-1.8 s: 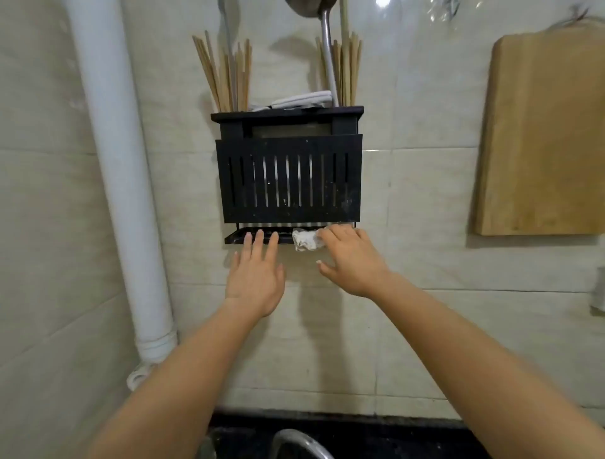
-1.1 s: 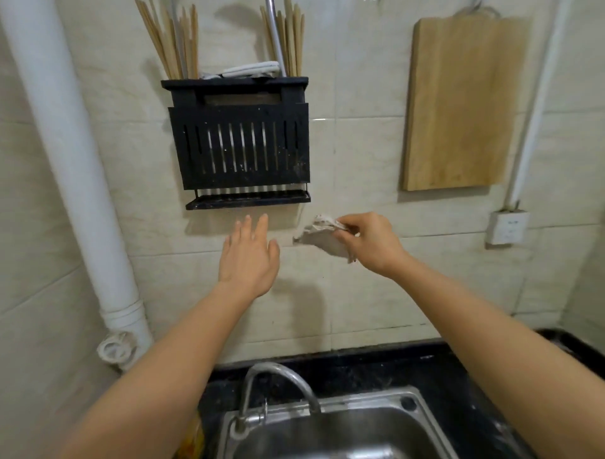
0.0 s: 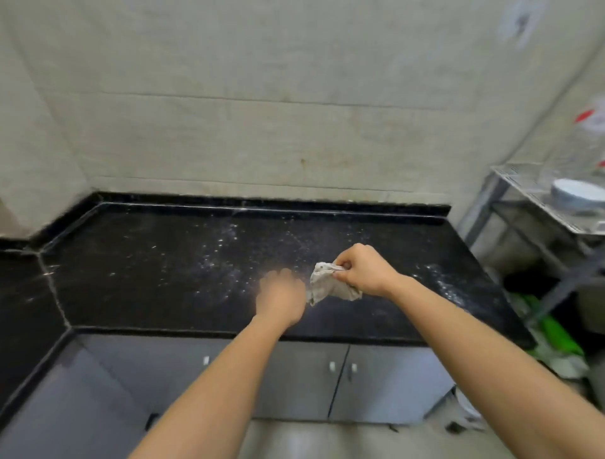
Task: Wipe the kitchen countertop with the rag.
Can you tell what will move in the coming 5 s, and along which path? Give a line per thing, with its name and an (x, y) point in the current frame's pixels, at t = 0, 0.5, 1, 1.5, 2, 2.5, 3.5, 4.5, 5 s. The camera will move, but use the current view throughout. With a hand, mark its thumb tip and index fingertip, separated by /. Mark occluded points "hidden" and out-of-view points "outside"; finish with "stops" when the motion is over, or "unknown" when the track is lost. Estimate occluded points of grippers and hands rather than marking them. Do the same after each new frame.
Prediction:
off-white rag: (331, 284) (431, 262) (443, 218) (444, 247) (446, 231) (430, 241) (407, 224) (480, 278) (498, 316)
left hand: (296, 278)/(288, 272) (390, 274)/(379, 266) (394, 250)/(383, 239) (396, 254)/(381, 245) (396, 252)/(380, 244) (398, 248)/(381, 242) (396, 253)/(380, 243) (423, 294)/(404, 278) (425, 304)/(403, 290)
right hand: (334, 274)/(331, 274) (436, 255)/(434, 254) (451, 218)/(450, 218) (434, 248)/(441, 239) (434, 230)/(441, 224) (430, 249)/(419, 239) (402, 228)/(396, 221) (471, 283)/(465, 270) (496, 326)/(479, 310)

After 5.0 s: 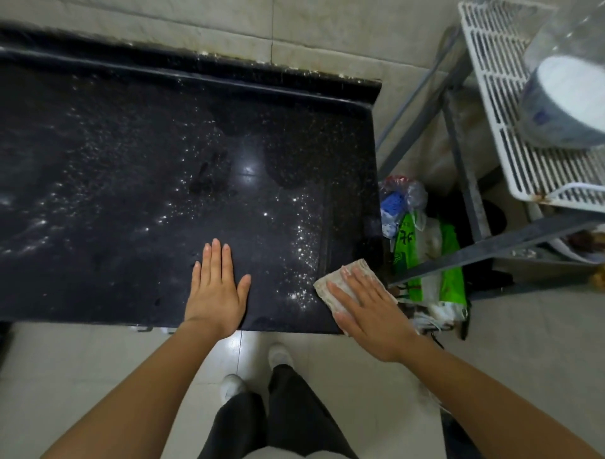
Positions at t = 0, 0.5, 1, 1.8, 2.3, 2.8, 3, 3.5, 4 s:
off-white rag: (352, 292) (346, 193) (318, 207) (321, 174) (292, 240) (368, 291) (368, 302) (266, 293) (340, 244)
left hand: (245, 272)/(221, 243) (249, 271)/(223, 243) (248, 272)/(222, 243) (247, 272)/(222, 242) (247, 272)/(222, 242) (245, 273)/(221, 243) (246, 273)/(221, 243) (188, 278)/(163, 254) (165, 288)/(136, 265)
right hand: (340, 308)/(333, 278) (333, 201)/(332, 178) (302, 222)/(296, 196) (307, 182)/(305, 161) (289, 258)/(272, 239) (355, 305)/(350, 274) (353, 316)/(350, 284) (245, 315)/(244, 280) (320, 250)/(324, 225)

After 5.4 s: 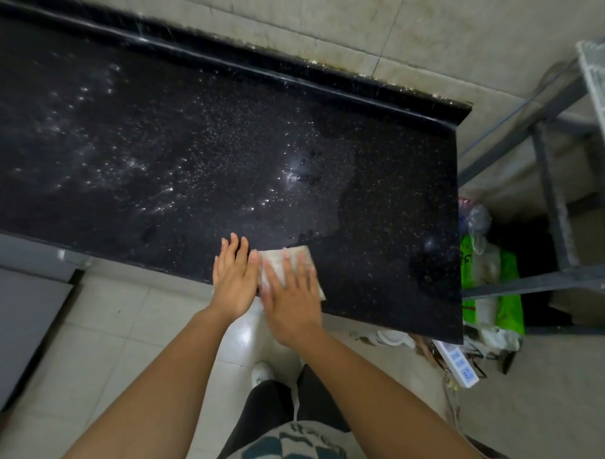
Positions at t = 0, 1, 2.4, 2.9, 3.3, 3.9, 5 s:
off-white rag: (290, 273) (341, 193) (349, 128) (301, 178) (339, 123) (266, 161) (293, 212)
left hand: (253, 251)/(244, 235) (276, 238)/(232, 201) (279, 237)/(234, 200) (278, 235)/(233, 198) (278, 234)/(231, 198) (278, 234)/(232, 197) (267, 231)/(235, 199)
right hand: (264, 285)/(268, 252) (329, 197)/(327, 178) (333, 129)/(341, 116) (296, 193)/(282, 175) (324, 126)/(328, 113) (261, 175)/(247, 158) (281, 227)/(273, 203)

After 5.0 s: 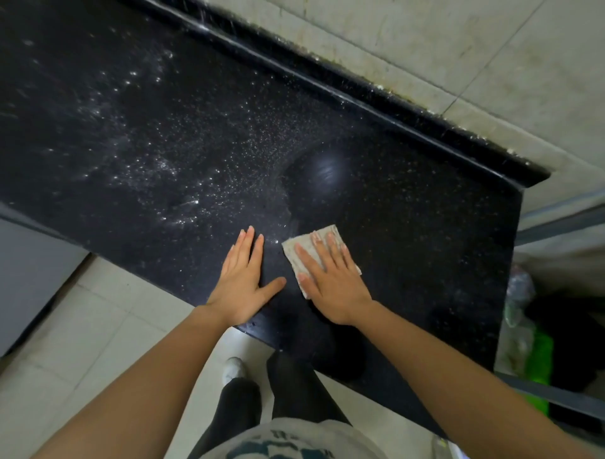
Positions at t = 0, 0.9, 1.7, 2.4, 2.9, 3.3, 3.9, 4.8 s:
off-white rag: (320, 258) (271, 260) (313, 291) (272, 213) (293, 171) (232, 227) (290, 290) (183, 271)
left hand: (288, 277)/(260, 229) (197, 274)/(163, 249) (198, 276)/(164, 249) (197, 272)/(162, 243) (193, 274)/(162, 244) (182, 280)/(165, 244) (134, 245)/(129, 209) (124, 247)/(126, 208)
right hand: (304, 272)/(300, 242) (264, 276)/(253, 246) (289, 293)/(304, 263) (255, 222)/(257, 196) (270, 173)/(280, 154) (208, 238)/(220, 208) (271, 289)/(292, 264) (157, 274)/(181, 244)

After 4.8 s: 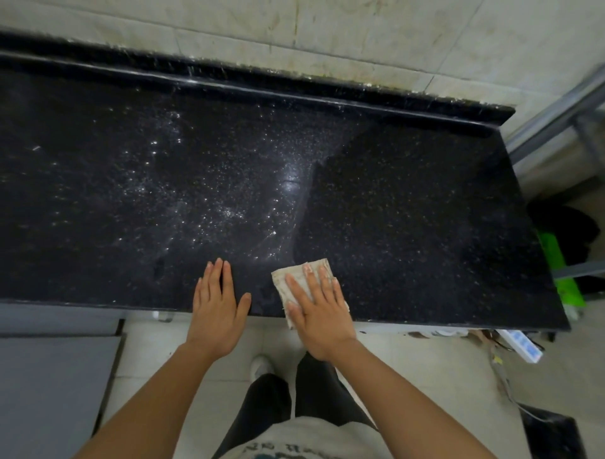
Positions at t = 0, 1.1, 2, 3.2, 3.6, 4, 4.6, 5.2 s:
off-white rag: (307, 291) (279, 246) (311, 227) (362, 151) (381, 127) (306, 125) (377, 125) (276, 108)
left hand: (246, 293)/(221, 261) (242, 292)/(219, 259) (247, 247)/(229, 231) (246, 148)/(219, 133) stops
right hand: (291, 302)/(290, 271) (272, 257)/(259, 236) (300, 237)/(294, 214) (355, 155)/(353, 141) (366, 123)/(378, 114) (295, 130)/(293, 114) (362, 117)/(380, 114) (259, 111)/(263, 94)

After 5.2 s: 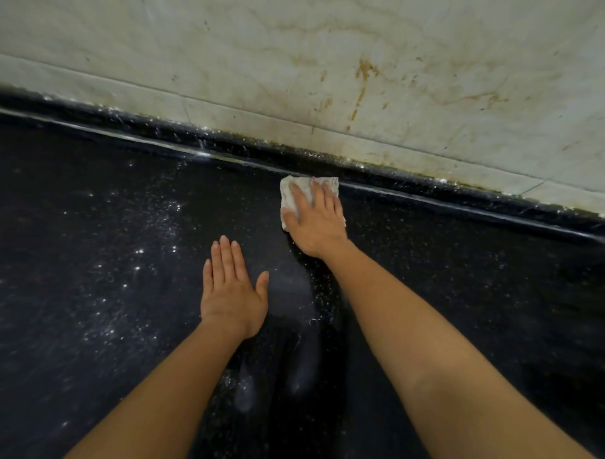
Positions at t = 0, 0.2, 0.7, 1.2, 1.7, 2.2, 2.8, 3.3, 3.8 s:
off-white rag: (311, 202) (339, 208) (359, 215) (281, 201) (357, 245) (326, 346) (323, 222) (301, 356) (300, 238)
left hand: (263, 268)/(229, 240) (263, 267)/(229, 240) (262, 267)/(227, 239) (262, 267)/(228, 239) (263, 269)/(229, 241) (264, 270)/(229, 241) (263, 268)/(228, 240) (250, 273)/(231, 240) (248, 277)/(228, 241)
right hand: (287, 207)/(295, 180) (320, 217)/(325, 189) (337, 219)/(346, 194) (268, 211)/(262, 187) (339, 256)/(338, 228) (314, 368)/(300, 332) (303, 228)/(306, 202) (288, 379)/(282, 340) (282, 247)/(282, 218)

